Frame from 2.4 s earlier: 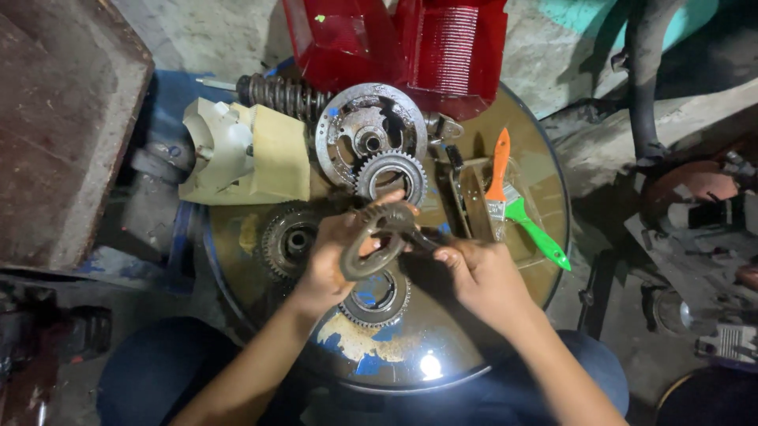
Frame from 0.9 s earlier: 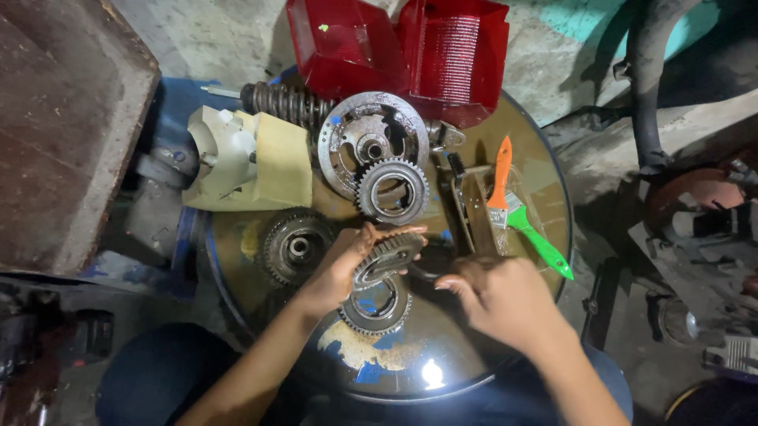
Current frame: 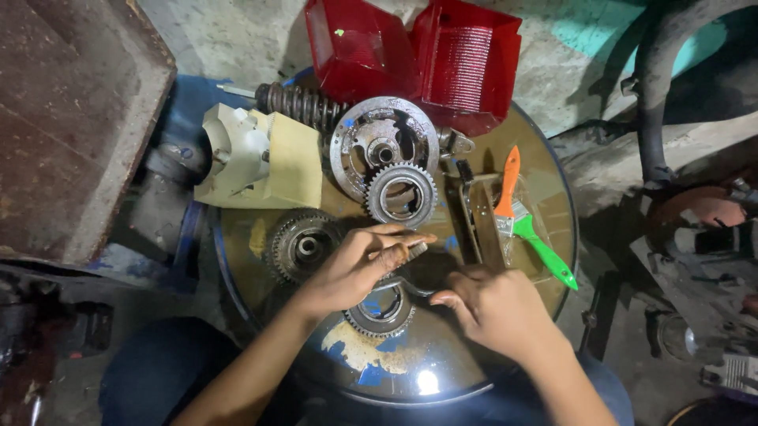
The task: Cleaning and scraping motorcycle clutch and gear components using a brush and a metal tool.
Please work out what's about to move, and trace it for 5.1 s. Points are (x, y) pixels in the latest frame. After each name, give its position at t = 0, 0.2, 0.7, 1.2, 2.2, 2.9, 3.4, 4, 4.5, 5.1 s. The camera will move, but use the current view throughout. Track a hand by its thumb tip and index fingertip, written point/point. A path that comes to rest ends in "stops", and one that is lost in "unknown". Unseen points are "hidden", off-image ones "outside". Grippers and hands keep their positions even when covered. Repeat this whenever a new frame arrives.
toothed steel gear ring: (397, 256) (394, 256) (403, 269) (396, 258) (385, 247) (380, 242) (377, 241) (373, 237) (389, 250) (390, 260)
dark metal scraping tool: (424, 291) (435, 275) (432, 285) (425, 270) (416, 289) (410, 288) (418, 281) (422, 271) (409, 277) (419, 268)
left hand: (411, 252)/(433, 243) (406, 249)/(428, 237) (421, 270)/(437, 253) (394, 228)/(428, 227) (384, 232)/(421, 216) (371, 226)/(409, 209) (364, 227)/(405, 206) (327, 210)/(398, 194) (344, 205)/(422, 208) (368, 209)/(430, 224)
right hand: (435, 299)/(457, 297) (451, 282)/(473, 286) (437, 289)/(471, 288) (435, 276)/(457, 276) (424, 295)/(446, 294) (427, 294)/(428, 298) (432, 288)/(447, 298) (440, 277)/(469, 301) (426, 284)/(446, 303) (441, 277)/(459, 285)

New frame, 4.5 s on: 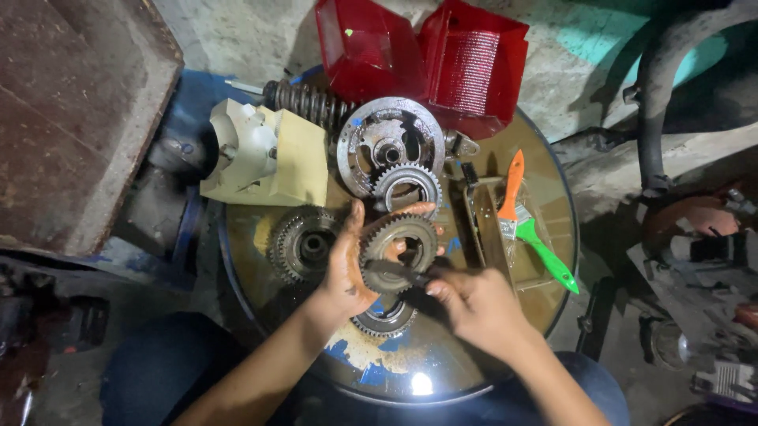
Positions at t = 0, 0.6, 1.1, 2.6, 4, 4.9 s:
toothed steel gear ring: (398, 251) (398, 260) (402, 269) (384, 243) (383, 245) (399, 255)
dark metal scraping tool: (415, 278) (426, 269) (432, 278) (437, 258) (440, 249) (415, 267)
left hand: (356, 205)/(431, 210) (379, 209)/(439, 226) (402, 229)/(447, 246) (368, 226)/(417, 212) (339, 206)/(414, 200) (354, 214)/(425, 211)
right hand: (431, 286)/(451, 306) (447, 279)/(465, 288) (447, 284)/(471, 292) (455, 272)/(476, 298) (460, 264)/(481, 294) (430, 275)/(460, 303)

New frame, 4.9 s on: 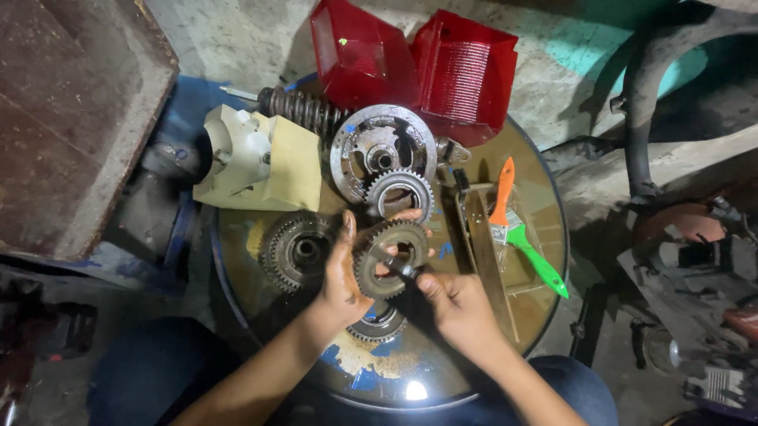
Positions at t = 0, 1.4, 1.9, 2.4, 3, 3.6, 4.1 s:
toothed steel gear ring: (391, 258) (384, 255) (383, 253) (381, 248) (374, 244) stops
dark metal scraping tool: (407, 271) (416, 295) (425, 283) (424, 281) (427, 263) (427, 256) (420, 268)
left hand: (346, 218)/(416, 215) (365, 228)/(415, 220) (375, 230)/(415, 219) (368, 225)/(408, 211) (357, 216)/(399, 204) stops
right hand: (422, 278)/(452, 307) (431, 300)/(456, 312) (443, 289)/(480, 309) (438, 290)/(457, 307) (446, 271)/(479, 294) (446, 268)/(474, 293) (436, 279)/(471, 299)

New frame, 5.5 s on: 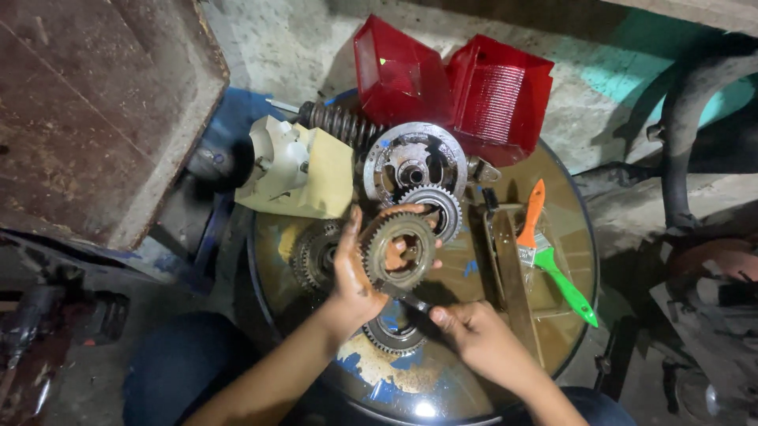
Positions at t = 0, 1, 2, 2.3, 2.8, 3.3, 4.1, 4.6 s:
toothed steel gear ring: (398, 251) (417, 274) (418, 274) (416, 273) (415, 271) (418, 274) (394, 237) (444, 219)
dark metal scraping tool: (417, 304) (429, 298) (438, 280) (432, 286) (448, 268) (434, 277) (493, 246) (520, 251)
left hand: (354, 215)/(418, 211) (379, 221)/(450, 240) (383, 222)/(450, 235) (382, 226)/(445, 234) (384, 227)/(448, 234) (386, 227)/(448, 235) (402, 212)/(413, 197) (452, 242)/(463, 198)
right hand: (431, 314)/(466, 339) (442, 308)/(465, 336) (448, 293)/(470, 329) (443, 298)/(467, 334) (460, 285)/(479, 318) (445, 291)/(465, 330) (502, 265)/(518, 302) (519, 269)/(523, 315)

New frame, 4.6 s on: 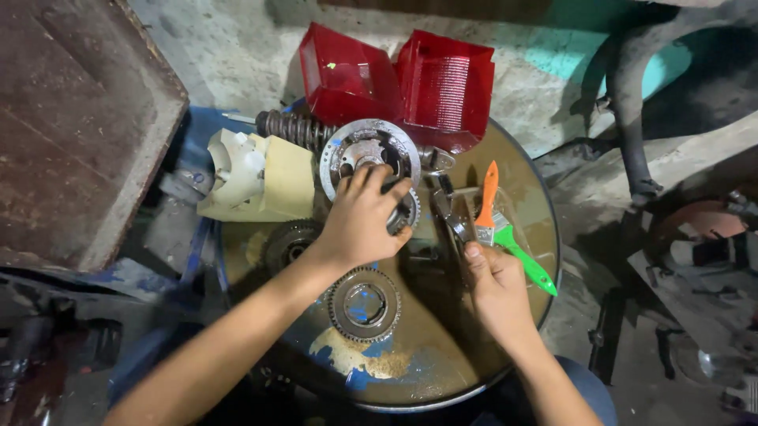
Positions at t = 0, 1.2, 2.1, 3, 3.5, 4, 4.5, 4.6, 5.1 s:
toothed steel gear ring: (394, 207) (316, 217) (317, 218) (316, 217) (309, 214) (308, 219) (310, 221) (309, 221) (326, 228)
dark metal scraping tool: (457, 227) (462, 232) (510, 230) (506, 288) stops
orange-handled paintbrush: (487, 204) (487, 204) (487, 204) (487, 204) (509, 209) (551, 206) (529, 201) (525, 197) (466, 220)
left hand: (404, 228)/(410, 185) (315, 200)/(329, 173) (311, 197)/(327, 178) (312, 195)/(327, 172) (301, 190)/(318, 169) (281, 195)/(313, 177) (282, 197)/(313, 180) (281, 198)/(314, 180) (292, 199)/(336, 182)
right hand: (470, 246)/(478, 290) (494, 260)/(504, 248) (562, 259)/(553, 253) (488, 191)/(503, 187) (519, 187)/(524, 184) (571, 190)/(570, 198) (534, 195)/(535, 206) (530, 192)/(533, 200) (493, 215)/(490, 218)

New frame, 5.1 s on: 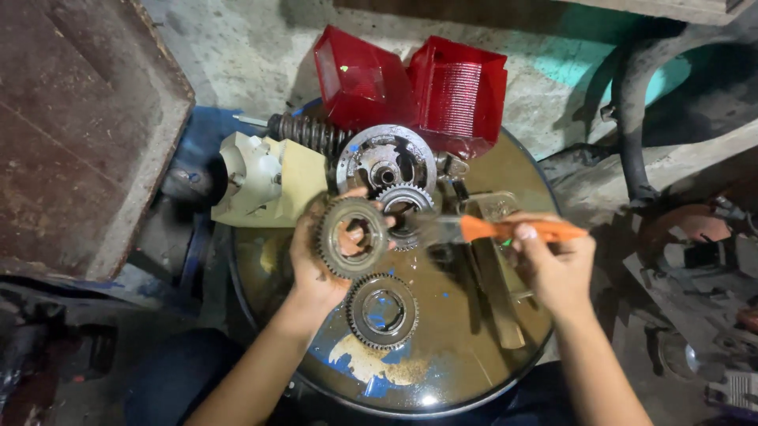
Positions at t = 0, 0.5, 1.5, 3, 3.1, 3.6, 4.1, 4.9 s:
toothed steel gear ring: (352, 237) (364, 245) (382, 258) (367, 249) (368, 251) (366, 248) (366, 248) (358, 244)
orange-handled paintbrush: (491, 230) (475, 231) (472, 236) (446, 258) (441, 260) (438, 290) (443, 274) (427, 299)
left hand: (319, 208)/(361, 190) (337, 212)/(379, 201) (348, 217)/(394, 221) (332, 216)/(381, 204) (335, 217)/(388, 209) (320, 208)/(384, 202) (323, 210)/(383, 202) (322, 210)/(377, 197)
right hand: (519, 225)/(515, 228) (491, 233)/(490, 240) (490, 235)/(485, 238) (466, 275)/(457, 269) (464, 282)/(453, 267) (457, 299)/(448, 294) (460, 293)/(453, 281) (446, 316)/(434, 301)

